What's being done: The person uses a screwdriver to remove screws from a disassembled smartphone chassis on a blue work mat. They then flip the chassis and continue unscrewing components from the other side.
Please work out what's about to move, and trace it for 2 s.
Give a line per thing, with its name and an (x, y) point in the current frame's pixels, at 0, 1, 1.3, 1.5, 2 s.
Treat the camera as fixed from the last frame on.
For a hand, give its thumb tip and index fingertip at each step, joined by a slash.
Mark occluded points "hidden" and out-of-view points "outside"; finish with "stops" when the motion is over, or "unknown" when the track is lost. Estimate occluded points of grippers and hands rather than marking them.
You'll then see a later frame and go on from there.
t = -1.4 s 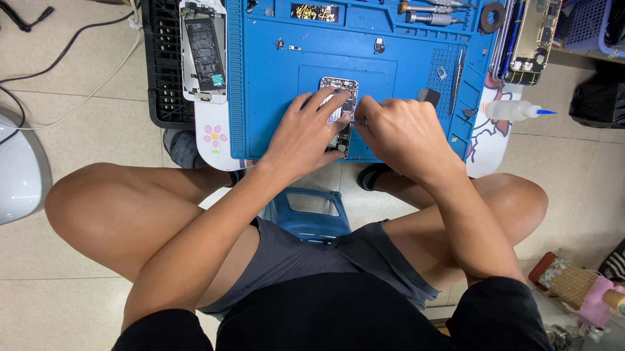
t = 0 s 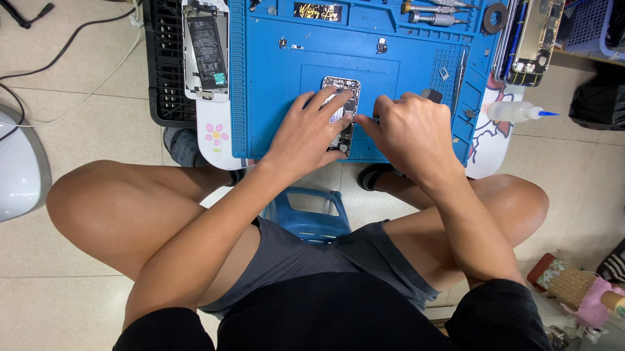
right hand: (369, 121)/(381, 117) (363, 122)/(377, 117) (362, 124)/(374, 116) (364, 128)/(374, 119) (356, 130)/(362, 122)

